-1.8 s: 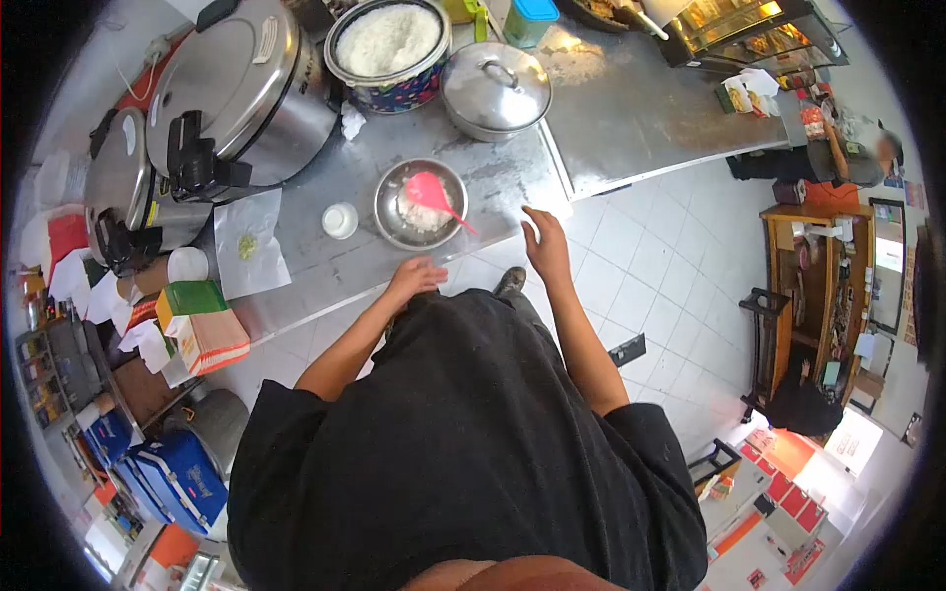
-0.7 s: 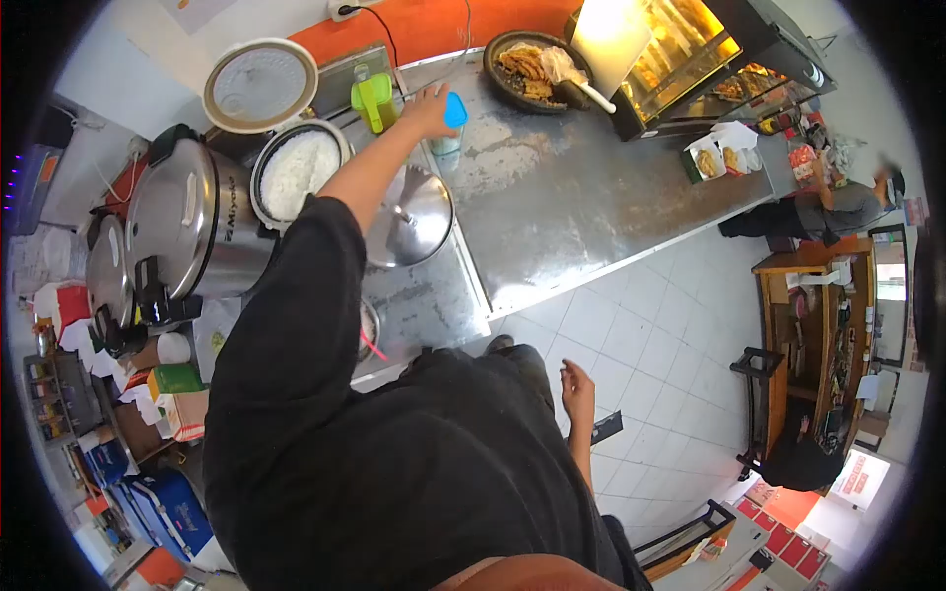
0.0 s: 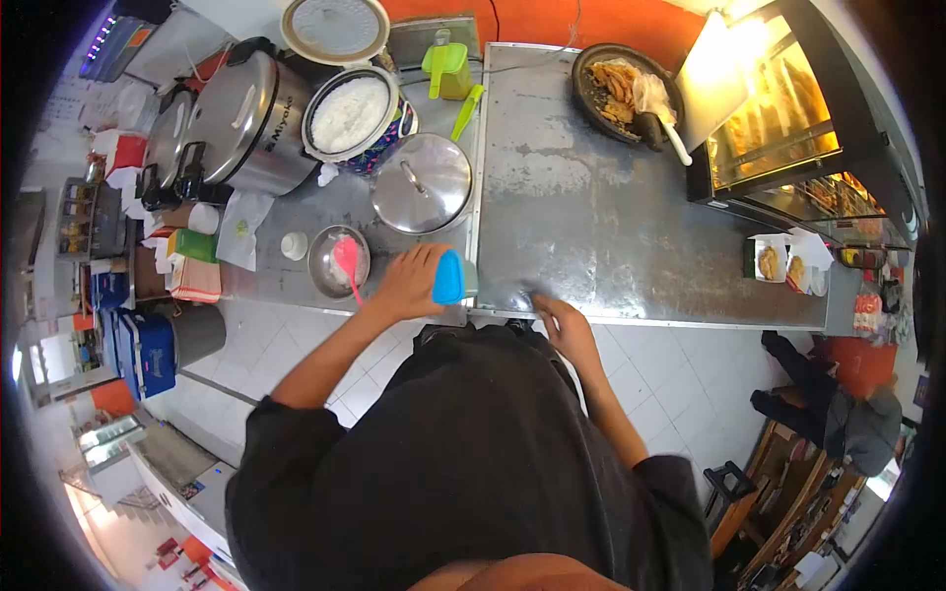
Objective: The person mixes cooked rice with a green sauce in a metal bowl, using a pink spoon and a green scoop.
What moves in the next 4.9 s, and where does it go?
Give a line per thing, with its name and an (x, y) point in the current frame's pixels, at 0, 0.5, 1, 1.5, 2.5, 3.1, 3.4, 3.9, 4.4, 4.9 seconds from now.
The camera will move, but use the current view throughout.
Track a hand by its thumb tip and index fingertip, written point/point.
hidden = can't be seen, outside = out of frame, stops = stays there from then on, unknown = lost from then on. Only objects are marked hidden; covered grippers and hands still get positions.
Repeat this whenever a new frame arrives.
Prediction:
clear plastic sauce container: (464, 279) (435, 294) (439, 274) (358, 251) (327, 211) (394, 273) (432, 315) (394, 380) (321, 357) (264, 310)
blue plastic lid: (446, 278) (417, 294) (414, 267) stops
green measuring scoop: (438, 66) (438, 66) hidden hidden (521, 180) (525, 384) (477, 424) (397, 419) (304, 393) (260, 320)
left hand: (444, 297)/(449, 247) (419, 318)/(407, 262) (419, 290)/(399, 240) (366, 284)/(353, 227) (332, 237)/(306, 188) (399, 308)/(369, 253) (449, 349)/(416, 308) (411, 399)/(354, 373) (334, 368)/(279, 354) (274, 324)/(235, 300)
right hand: (542, 317)/(539, 300) (433, 311)/(429, 244) (438, 298)/(487, 253) (387, 271)/(397, 188) (540, 193)/(536, 198) (560, 406)/(544, 391) (475, 443)/(485, 430) (403, 437)/(408, 429) (317, 408)/(319, 401) (268, 321)/(277, 321)

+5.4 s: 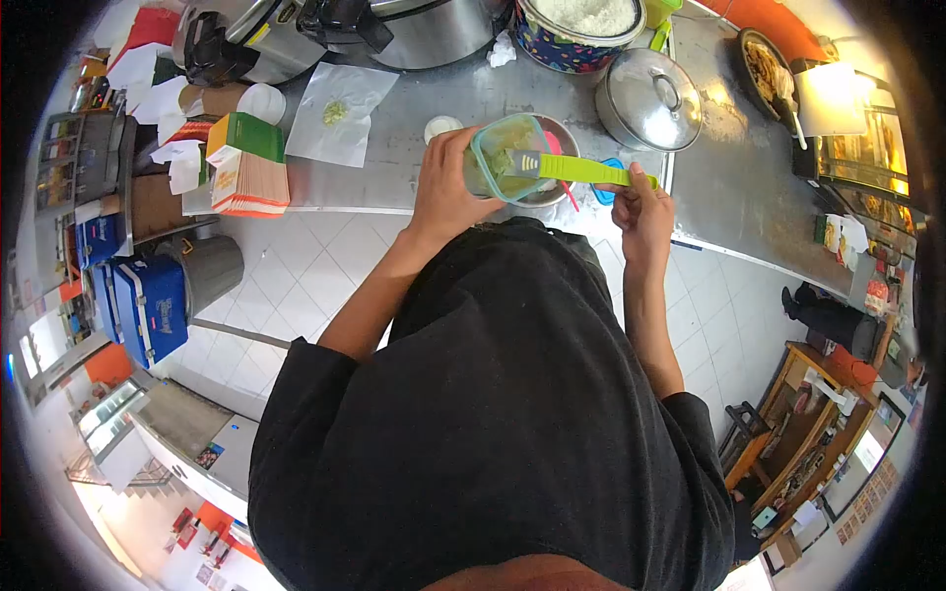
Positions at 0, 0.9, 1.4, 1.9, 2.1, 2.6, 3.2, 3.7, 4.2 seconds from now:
clear plastic sauce container: (506, 158) (421, 160) (412, 179) (414, 175) (415, 175) (412, 177) (423, 177) (448, 183) (486, 187)
green measuring scoop: (573, 168) (578, 165) (576, 173) (593, 163) (587, 161) (578, 153) (577, 171) (589, 177) (560, 192)
left hand: (504, 195)/(481, 130) (434, 190)/(387, 143) (426, 210)/(378, 164) (428, 205)/(379, 158) (428, 207)/(380, 159) (427, 208)/(380, 162) (436, 209)/(393, 158) (455, 213)/(418, 160) (485, 219)/(458, 159)
right hand: (637, 164)/(625, 180) (625, 159)/(619, 174) (610, 158)/(606, 171) (628, 157)/(618, 169) (622, 156)/(612, 168) (603, 146)/(606, 155) (595, 166)/(601, 168) (622, 178)/(617, 186) (607, 195)/(598, 197)

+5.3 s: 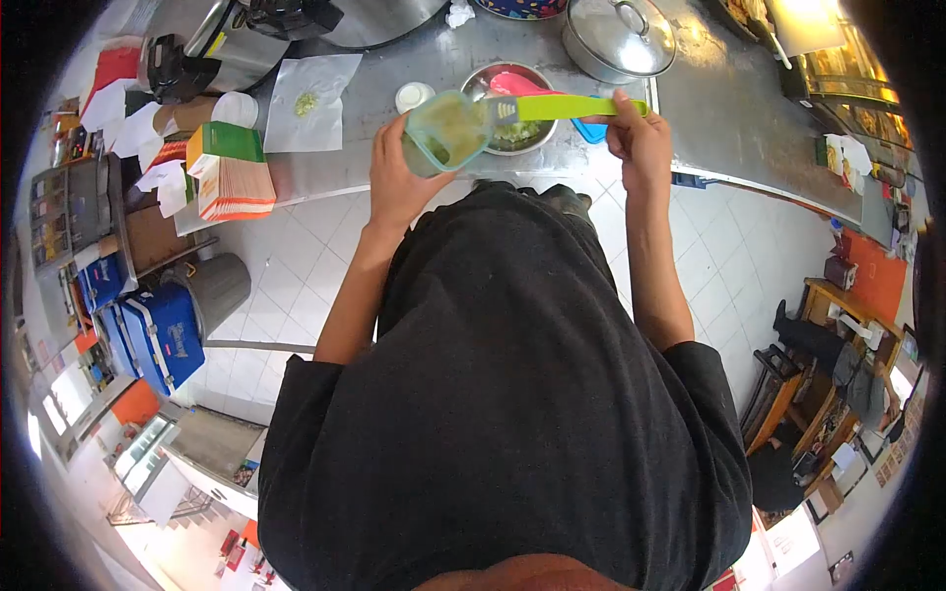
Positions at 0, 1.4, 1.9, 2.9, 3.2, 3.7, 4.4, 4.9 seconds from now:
clear plastic sauce container: (446, 133) (408, 147) (423, 132) (494, 97) (597, 92) (685, 96) (692, 94) (721, 123)
green measuring scoop: (559, 108) (547, 104) (549, 117) (651, 95) (733, 123) (803, 134) (818, 115) (823, 163)
left hand: (454, 168)/(409, 116) (427, 175)/(377, 133) (441, 164)/(397, 115) (497, 133)/(465, 70) (598, 128)/(577, 64) (689, 127)/(677, 68) (702, 126)/(676, 72) (723, 151)/(717, 102)
right hand: (618, 91)/(607, 108) (554, 103)/(560, 98) (570, 137)/(568, 120) (677, 106)/(668, 106) (747, 126)/(736, 125) (813, 136)/(802, 133) (829, 115)/(815, 112) (834, 164)/(822, 165)

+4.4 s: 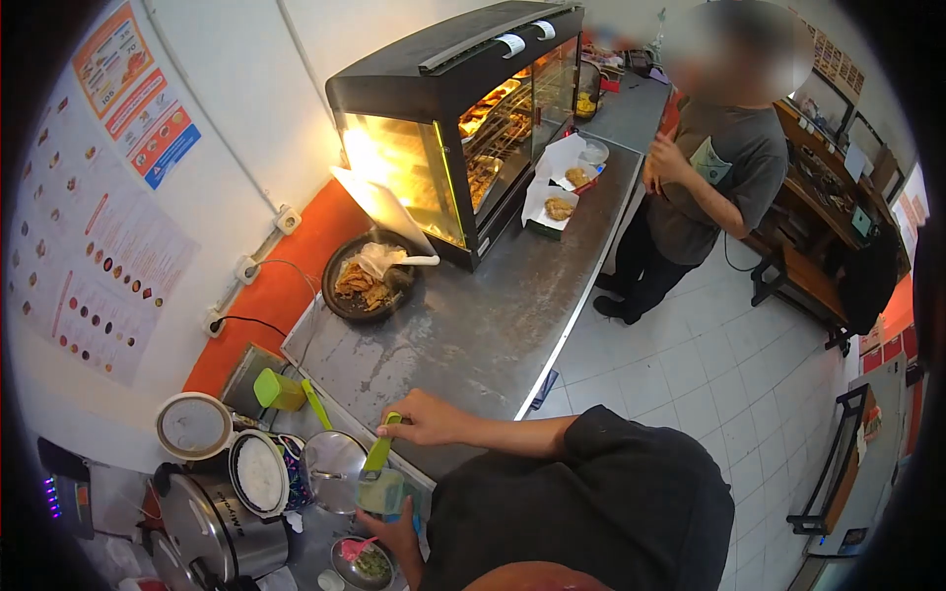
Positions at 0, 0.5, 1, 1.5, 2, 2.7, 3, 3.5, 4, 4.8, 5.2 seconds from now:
clear plastic sauce container: (383, 492) (434, 448) (438, 446) (438, 446) (438, 446) (438, 446) (443, 450) (446, 450) (351, 394) (328, 383) (328, 383)
blue plastic lid: (415, 522) (415, 522) (415, 522) (415, 522) (404, 516) (437, 434) (438, 438) (440, 440) (344, 384) (312, 369) (312, 369)
green measuring scoop: (380, 451) (457, 420) (465, 415) (441, 419) (444, 416) (489, 370) (497, 382) (486, 387) (484, 377) (310, 367) (318, 367)
left hand: (410, 501)/(360, 499) (458, 463)/(413, 445) (439, 502)/(410, 488) (425, 546)/(405, 542) (419, 522)/(384, 516) (452, 450)/(415, 425) (454, 455)/(417, 429) (454, 460)/(416, 429) (355, 405)/(326, 379) (360, 539)/(344, 535) (379, 585)/(378, 584)
right hand: (382, 433)/(388, 433) (464, 402)/(470, 405) (485, 395)/(487, 402) (463, 389)/(469, 398) (475, 389)/(479, 401) (536, 362)/(528, 370) (542, 371)/(535, 379) (533, 376)/(524, 384) (530, 368)/(520, 377) (332, 361)/(334, 373) (350, 404)/(353, 402)

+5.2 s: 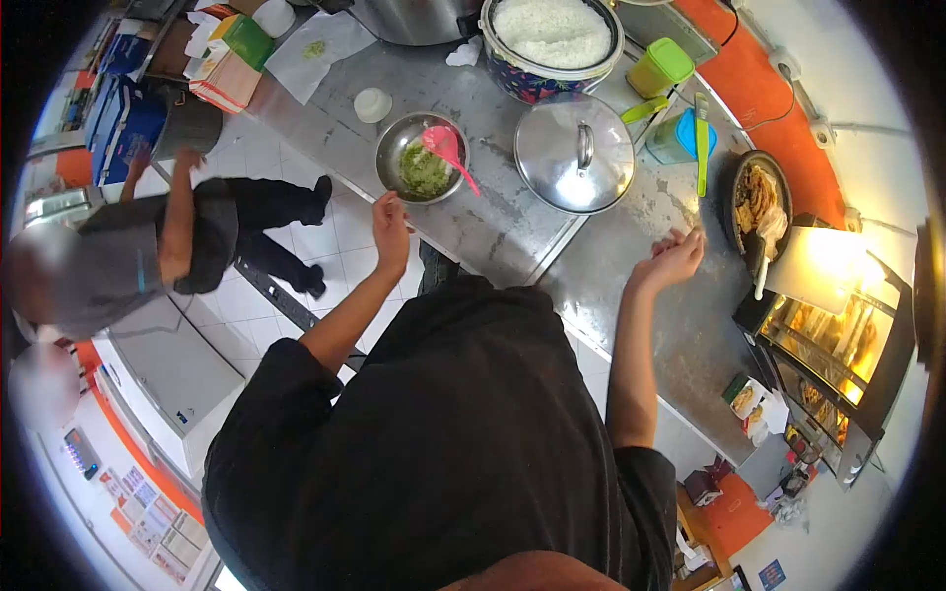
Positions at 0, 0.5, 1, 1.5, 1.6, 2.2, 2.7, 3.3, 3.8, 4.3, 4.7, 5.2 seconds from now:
pink spoon: (446, 149) (459, 159) (491, 241) (603, 289) (616, 298) (636, 298) (600, 323) (627, 311) (605, 312) (619, 314) (623, 335) (601, 311)
metal mixing bowl: (421, 158) (430, 165) (465, 228) (582, 290) (597, 299) (609, 305) (610, 302) (608, 307) (607, 305) (609, 306) (612, 314) (611, 315)
left hand: (398, 199)/(395, 191) (390, 173)/(390, 163) (427, 219)/(446, 204) (547, 275)/(563, 254) (565, 284)/(578, 262) (577, 304)/(583, 265) (578, 305)/(584, 270) (576, 319)/(581, 282) (572, 321)/(574, 283) (575, 321)/(578, 286) (578, 323)/(582, 297) (579, 326)/(580, 307)
right hand: (691, 228)/(686, 223) (468, 187)/(479, 162) (488, 277)/(491, 279) (590, 337)/(597, 337) (606, 349)/(612, 347) (640, 334)/(641, 333) (616, 360)/(618, 353) (627, 341)/(627, 342) (609, 349)/(612, 346) (626, 354)/(629, 351) (629, 354)/(631, 360) (613, 336)/(601, 341)

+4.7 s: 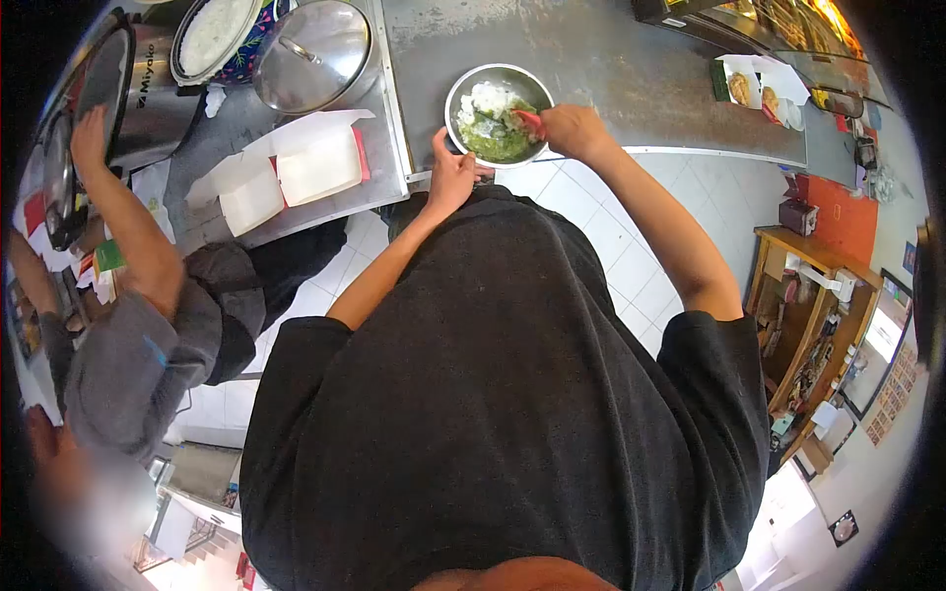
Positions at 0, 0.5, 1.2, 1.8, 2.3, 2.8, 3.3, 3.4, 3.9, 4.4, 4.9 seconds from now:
pink spoon: (529, 121) (494, 125) (518, 133) (495, 110) (490, 142) (520, 127) (539, 138) (533, 147) (513, 125) (516, 143) (517, 140)
metal mixing bowl: (500, 115) (501, 117) (501, 118) (501, 120) (503, 121) (504, 124) (505, 123) (506, 122) (504, 121) (509, 122) (510, 131)
right hand: (542, 129)/(555, 132) (518, 130)/(512, 146) (544, 135)/(547, 134) (516, 122)/(521, 119) (518, 140)/(521, 138) (537, 122)/(541, 117) (546, 136)/(556, 129) (535, 144)/(549, 143) (540, 134)/(528, 149) (542, 154)/(548, 153) (543, 129)/(544, 126)

